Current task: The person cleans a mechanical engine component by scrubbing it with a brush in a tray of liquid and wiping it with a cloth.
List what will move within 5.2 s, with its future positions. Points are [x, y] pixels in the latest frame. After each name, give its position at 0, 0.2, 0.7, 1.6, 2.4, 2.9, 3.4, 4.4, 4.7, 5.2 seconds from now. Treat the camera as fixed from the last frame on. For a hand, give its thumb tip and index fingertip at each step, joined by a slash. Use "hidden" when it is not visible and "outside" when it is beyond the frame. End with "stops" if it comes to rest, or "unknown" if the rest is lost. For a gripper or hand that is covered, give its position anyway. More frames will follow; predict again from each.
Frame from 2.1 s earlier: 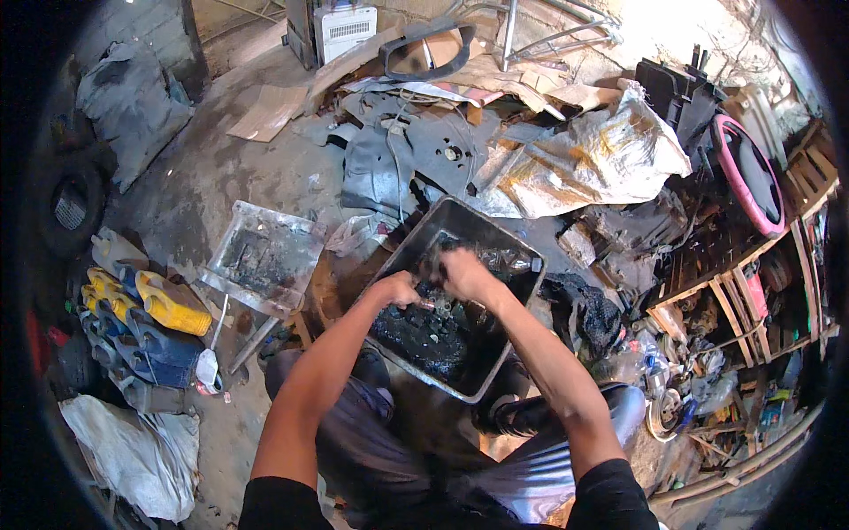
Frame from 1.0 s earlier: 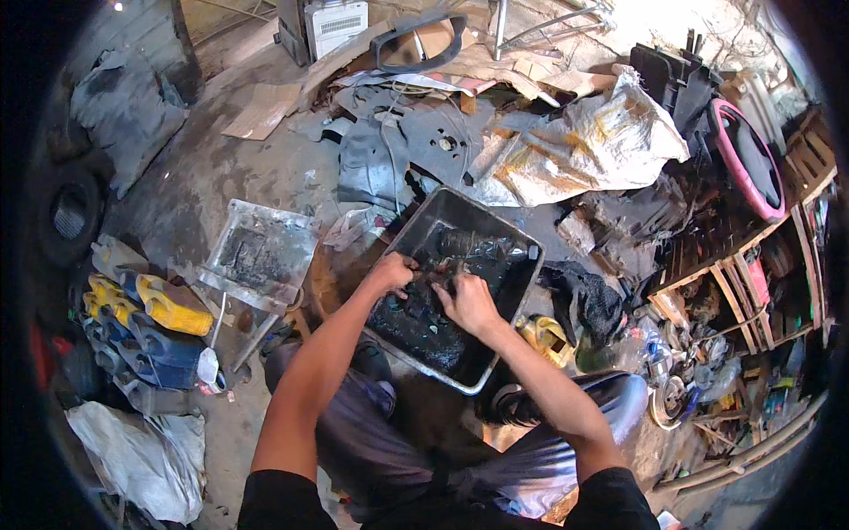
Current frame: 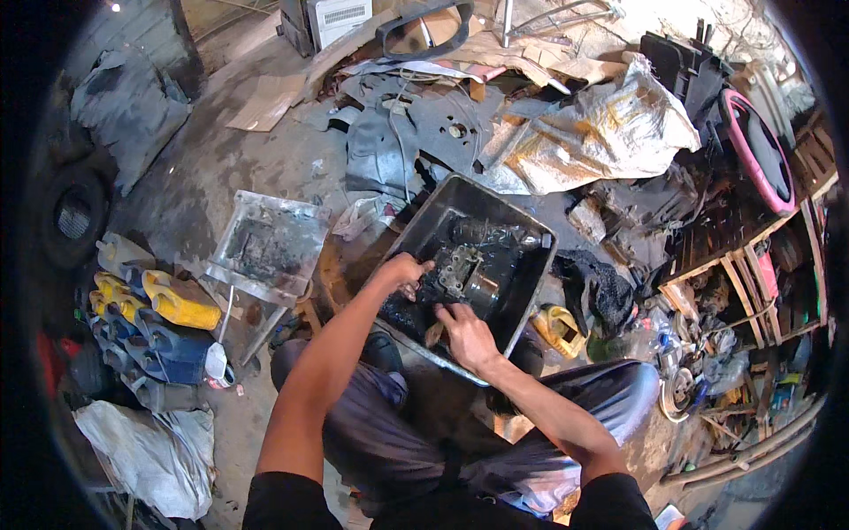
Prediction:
greasy metal engine component: [459, 274] [457, 277] [460, 277] [460, 278] [494, 267] [495, 267] [492, 269] [491, 265] [495, 265] [499, 260]
wooden-handled brush: [435, 330] [425, 331] [432, 329] [478, 338] [547, 295] [555, 277] [500, 320] [499, 322] [539, 293] [541, 277]
left hand: [436, 264]/[419, 282] [432, 266]/[415, 280] [434, 263]/[418, 284] [428, 296]/[419, 275] [490, 274]/[482, 269] [476, 285]/[483, 254] [468, 285]/[479, 249] [470, 291]/[471, 248] [494, 291]/[473, 251] [507, 290]/[478, 248]
right hand: [450, 330]/[438, 306] [436, 324]/[420, 299] [448, 335]/[441, 310] [477, 342]/[469, 318] [528, 292]/[533, 281] [531, 275]/[538, 267] [495, 323]/[500, 307] [489, 325]/[498, 308] [523, 291]/[534, 277] [529, 275]/[536, 263]

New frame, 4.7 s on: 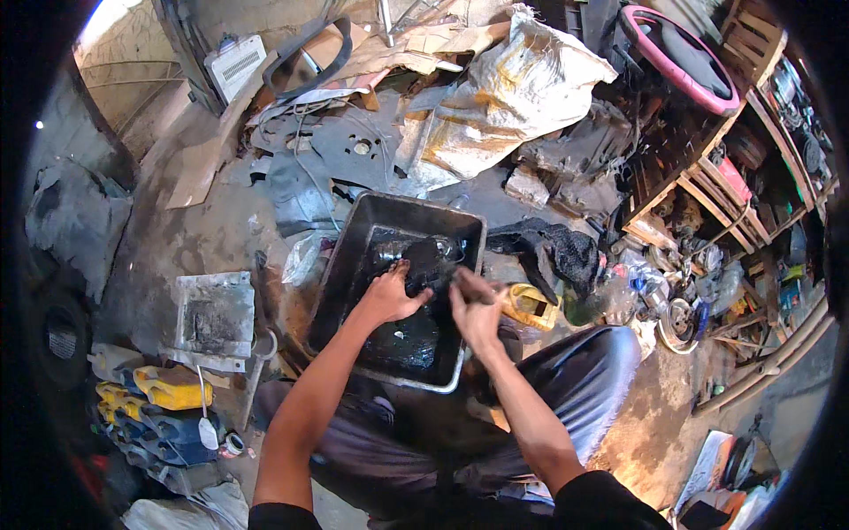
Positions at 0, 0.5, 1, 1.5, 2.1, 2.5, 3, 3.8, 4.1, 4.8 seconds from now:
greasy metal engine component: [424, 269] [428, 263] [413, 284] [419, 282] [413, 283] [410, 285] [410, 283] [413, 284] stops
wooden-handled brush: [474, 285] [471, 268] [459, 286] [467, 278] [432, 341] [433, 327] [433, 325] [431, 341] [434, 324] [448, 321]
left hand: [430, 295]/[401, 262] [444, 291]/[405, 257] [410, 313]/[393, 267] [413, 321]/[398, 265] [401, 322]/[400, 265] stops
right hand: [456, 288]/[462, 271] [457, 270]/[461, 255] [439, 286]/[440, 270] [452, 279]/[460, 265] [422, 337]/[423, 316] [424, 323]/[425, 305] [421, 323]/[424, 303] [425, 335]/[423, 314] [429, 324]/[429, 301] [438, 316]/[443, 299]

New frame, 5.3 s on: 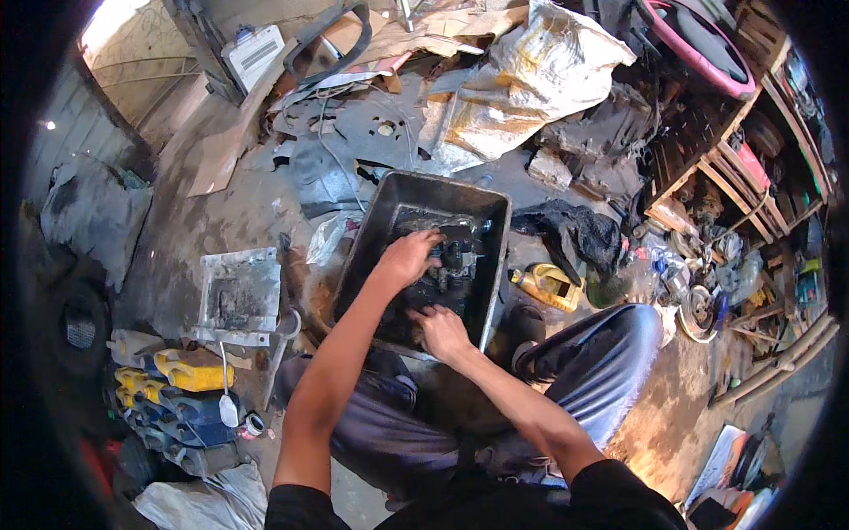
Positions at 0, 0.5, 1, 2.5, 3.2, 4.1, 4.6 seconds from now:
wooden-handled brush: [418, 326] [442, 314] [538, 240] [447, 314] [430, 301] [465, 308] [484, 284]
left hand: [437, 263]/[441, 239] [423, 254]/[408, 230] [425, 235]/[415, 246] [403, 263]/[404, 244] [401, 262]/[406, 246] [437, 277]/[417, 252] [439, 270]/[417, 252]
right hand: [420, 330]/[413, 314] [455, 321]/[447, 309] [515, 240]/[520, 236] [452, 317]/[444, 289] [436, 307]/[418, 277] [471, 308]/[458, 290] [485, 293]/[473, 279]

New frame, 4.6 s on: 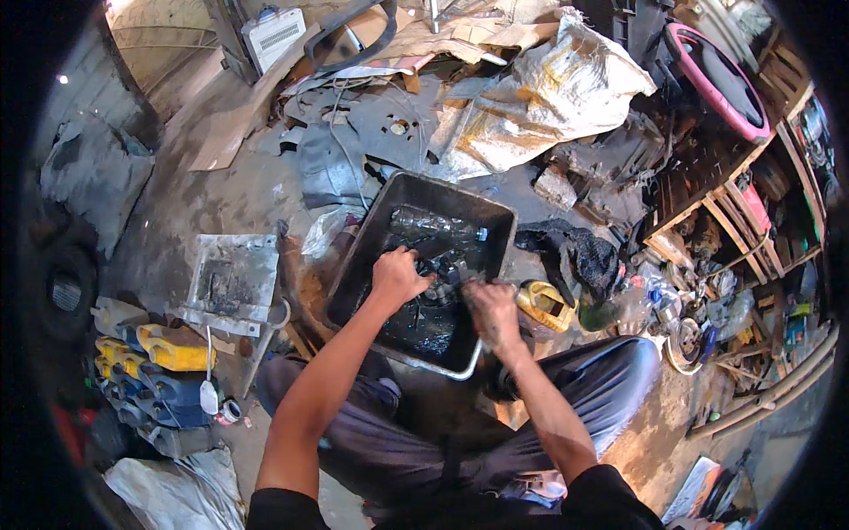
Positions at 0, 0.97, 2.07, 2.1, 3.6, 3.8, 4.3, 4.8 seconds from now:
greasy metal engine component: [442, 273] [440, 274] [434, 272] [438, 271] [442, 276] [443, 273] [441, 272] [418, 277]
wooden-handled brush: [478, 297] [454, 308] [470, 296] [467, 303] [468, 329] [460, 332] [431, 303] [404, 233]
left hand: [433, 278]/[413, 257] [429, 284]/[410, 258] [426, 280]/[412, 256] [427, 279]/[413, 256] [432, 287]/[412, 261] [433, 284]/[411, 258] [404, 262]/[408, 263] [393, 260]/[400, 259]
right hand: [477, 306]/[467, 290] [461, 315]/[451, 297] [446, 306]/[452, 291] [451, 303]/[456, 286] [460, 328]/[464, 306] [454, 336]/[455, 309] [434, 312]/[431, 287] [403, 251]/[417, 247]

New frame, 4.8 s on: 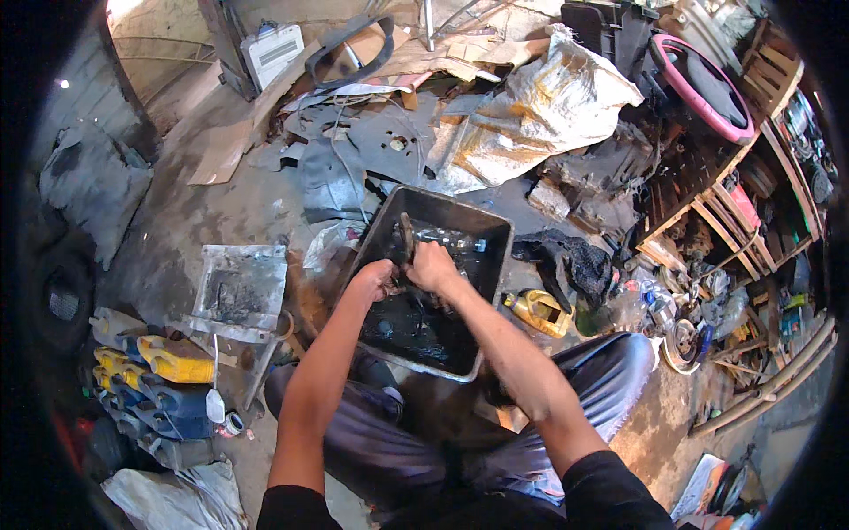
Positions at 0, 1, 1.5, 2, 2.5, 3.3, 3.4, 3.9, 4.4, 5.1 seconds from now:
greasy metal engine component: [422, 286] [442, 284] [441, 285] [444, 281] [443, 285] [445, 289] [443, 284] [443, 287] [442, 277] [443, 278]
wooden-handled brush: [409, 244] [478, 302] [444, 340] [468, 315] [481, 297] [454, 359] [476, 303] [453, 336] [439, 308] [438, 301]
left hand: [397, 270]/[404, 269] [430, 283]/[417, 263] [430, 291]/[416, 262] [432, 291]/[419, 261] stops
right hand: [408, 260]/[421, 257] [481, 313]/[473, 296] [449, 344]/[434, 332] [473, 322]/[461, 304] [485, 309]/[473, 290] [460, 335]/[449, 325] [479, 307]/[469, 293] [457, 334]/[444, 317] [436, 311]/[435, 301] [440, 308]/[441, 294]

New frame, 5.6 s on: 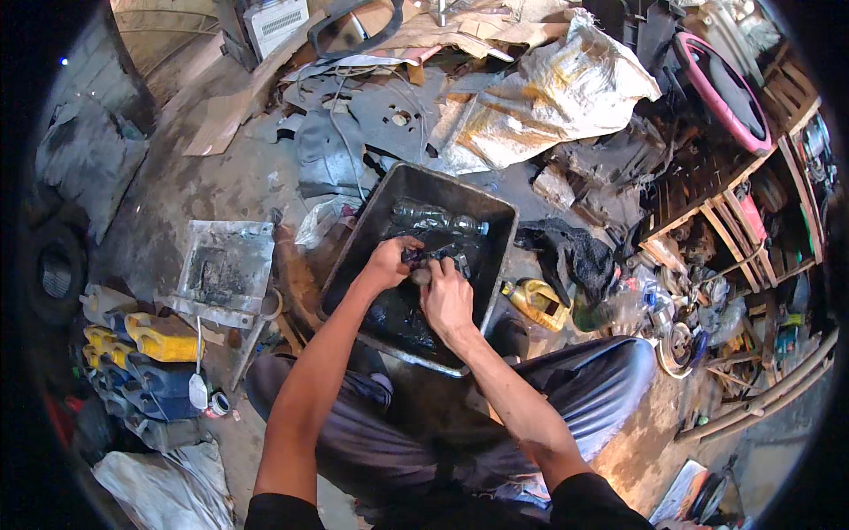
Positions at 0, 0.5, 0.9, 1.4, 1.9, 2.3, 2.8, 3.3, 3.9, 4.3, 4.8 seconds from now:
wooden-handled brush: [422, 276] [463, 316] [468, 319] [448, 325] [477, 298] [463, 309] [482, 296] [511, 242] [478, 299] [463, 309] [427, 327]
left hand: [417, 270]/[421, 248] [429, 271]/[418, 249] [433, 275]/[417, 249] [432, 277]/[418, 247] [428, 288]/[417, 246] [428, 290]/[417, 249] [425, 286]/[416, 245] [426, 287]/[416, 248] [428, 288]/[416, 247] [422, 285]/[415, 245] [419, 281]/[417, 248]
right hand: [428, 285]/[430, 268] [464, 326]/[458, 304] [463, 319]/[455, 301] [456, 322]/[447, 308] [475, 302]/[475, 290] [464, 312]/[461, 298] [479, 297]/[470, 280] [485, 244]/[489, 236] [464, 302]/[469, 296] [449, 307]/[455, 305] [417, 337]/[426, 331]

